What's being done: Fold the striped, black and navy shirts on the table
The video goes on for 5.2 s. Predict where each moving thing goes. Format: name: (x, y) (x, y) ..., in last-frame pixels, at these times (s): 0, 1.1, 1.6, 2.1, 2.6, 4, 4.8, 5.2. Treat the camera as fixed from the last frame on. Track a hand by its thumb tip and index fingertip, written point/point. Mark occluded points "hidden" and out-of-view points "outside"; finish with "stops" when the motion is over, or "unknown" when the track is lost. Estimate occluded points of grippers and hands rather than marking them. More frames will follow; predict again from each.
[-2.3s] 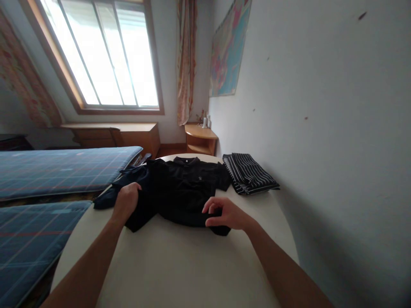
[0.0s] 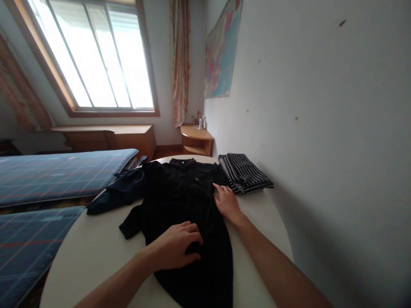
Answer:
left hand: (197, 260)/(202, 248) (201, 245)/(206, 232) (169, 211)/(165, 211) (159, 247)/(163, 236) (146, 207)/(147, 206) (139, 197)/(140, 191) (161, 243)/(165, 213) (173, 223)/(178, 202)
right hand: (215, 194)/(213, 184) (198, 201)/(203, 188) (206, 192)/(208, 184) (207, 193)/(204, 186) (191, 269)/(178, 245) (198, 248)/(193, 247) (193, 293)/(174, 253) (187, 273)/(173, 247)

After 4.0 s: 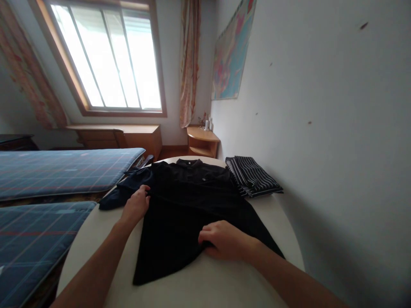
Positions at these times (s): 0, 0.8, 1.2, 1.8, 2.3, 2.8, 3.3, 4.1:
left hand: (148, 196)/(149, 190) (169, 242)/(173, 213) (180, 223)/(185, 203) (180, 231)/(183, 212) (200, 195)/(197, 183) (201, 189)/(198, 181) (208, 173)/(207, 169) (211, 173)/(213, 171)
right hand: (206, 250)/(200, 248) (201, 294)/(183, 253) (196, 273)/(181, 246) (204, 257)/(194, 232) (228, 178)/(231, 175) (226, 181)/(224, 181) (226, 187)/(221, 182) (220, 189)/(210, 180)

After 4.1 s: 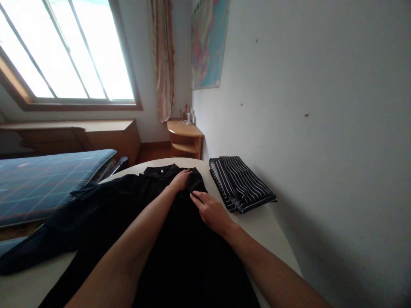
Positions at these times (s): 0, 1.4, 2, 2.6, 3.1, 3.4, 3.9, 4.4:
black polo shirt: (164, 231) (163, 236) (163, 236) (161, 236) (161, 232) (163, 230) (162, 239) (163, 247)
left hand: (191, 181)/(195, 176) (176, 189)/(180, 182) (178, 197)/(181, 193) (181, 204)/(184, 193) (180, 203)/(182, 191) (181, 202)/(182, 191) (182, 201)/(183, 189) (183, 198)/(184, 187)
right hand: (201, 206)/(189, 195) (195, 215)/(190, 199) (218, 203)/(212, 203) (191, 206)/(194, 192) (184, 186)/(187, 178) (183, 181)/(190, 172) (190, 195)/(194, 185) (198, 220)/(201, 201)

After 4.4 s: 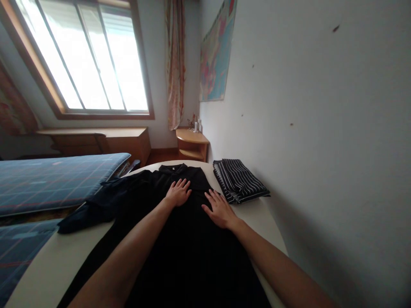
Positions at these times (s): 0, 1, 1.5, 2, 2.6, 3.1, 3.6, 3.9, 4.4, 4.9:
black polo shirt: (173, 228) (173, 229) (173, 230) (172, 229) (169, 228) (166, 228) (164, 229) (163, 230) (162, 231) (163, 233)
left hand: (190, 191)/(191, 182) (200, 211)/(204, 196) (204, 220)/(210, 204) (205, 218)/(210, 202) (193, 192)/(199, 186) (188, 195)/(192, 193) (181, 196)/(183, 195) (178, 195)/(178, 189) (178, 196)/(179, 192) (180, 204)/(183, 192)
right hand: (203, 206)/(205, 194) (217, 203)/(213, 194) (225, 208)/(220, 200) (221, 207)/(218, 196) (205, 208)/(199, 191) (196, 225)/(191, 207) (187, 236)/(186, 215) (182, 251)/(180, 226) (179, 289)/(175, 253) (174, 273)/(170, 273)

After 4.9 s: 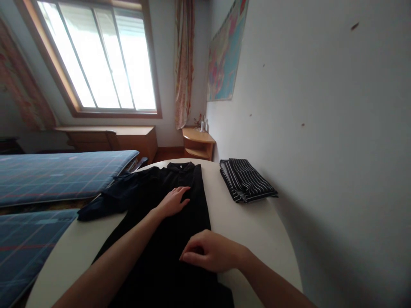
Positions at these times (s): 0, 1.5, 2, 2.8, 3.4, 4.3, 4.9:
black polo shirt: (172, 226) (176, 227) (175, 227) (176, 230) (180, 231) (184, 233) (187, 220)
left hand: (188, 200)/(190, 188) (222, 285)/(228, 249) (222, 307)/(235, 303) outside outside (210, 242)/(218, 228) (202, 223)/(206, 207)
right hand: (185, 262)/(180, 262) (218, 214)/(210, 212) (218, 215)/(210, 211) (216, 213)/(209, 211) (211, 213)/(207, 210) (210, 201)/(208, 198) (204, 177)/(210, 173)

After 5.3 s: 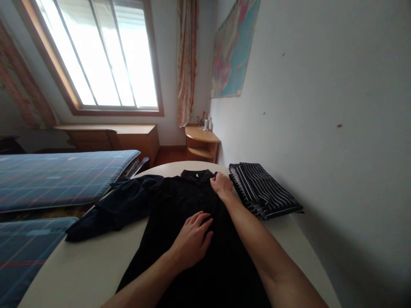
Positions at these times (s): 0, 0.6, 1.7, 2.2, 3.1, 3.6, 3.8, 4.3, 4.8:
black polo shirt: (192, 235) (192, 236) (193, 250) (201, 247) (199, 247) (200, 248) (201, 249) (201, 243) (200, 230)
left hand: (210, 232)/(214, 220) (209, 235)/(213, 218) (203, 227)/(211, 214) (212, 223)/(216, 209) (148, 190)/(156, 191) (150, 190)/(151, 189) (152, 190)/(156, 180) (153, 201)/(159, 188) (154, 207)/(164, 194)
right hand: (214, 177)/(217, 177) (207, 178)/(213, 174) (207, 197)/(217, 191) (214, 193)/(221, 187) (218, 193)/(218, 186) (183, 239)/(182, 214) (182, 241)/(181, 213) (184, 200)/(185, 193) (186, 175)/(186, 172)

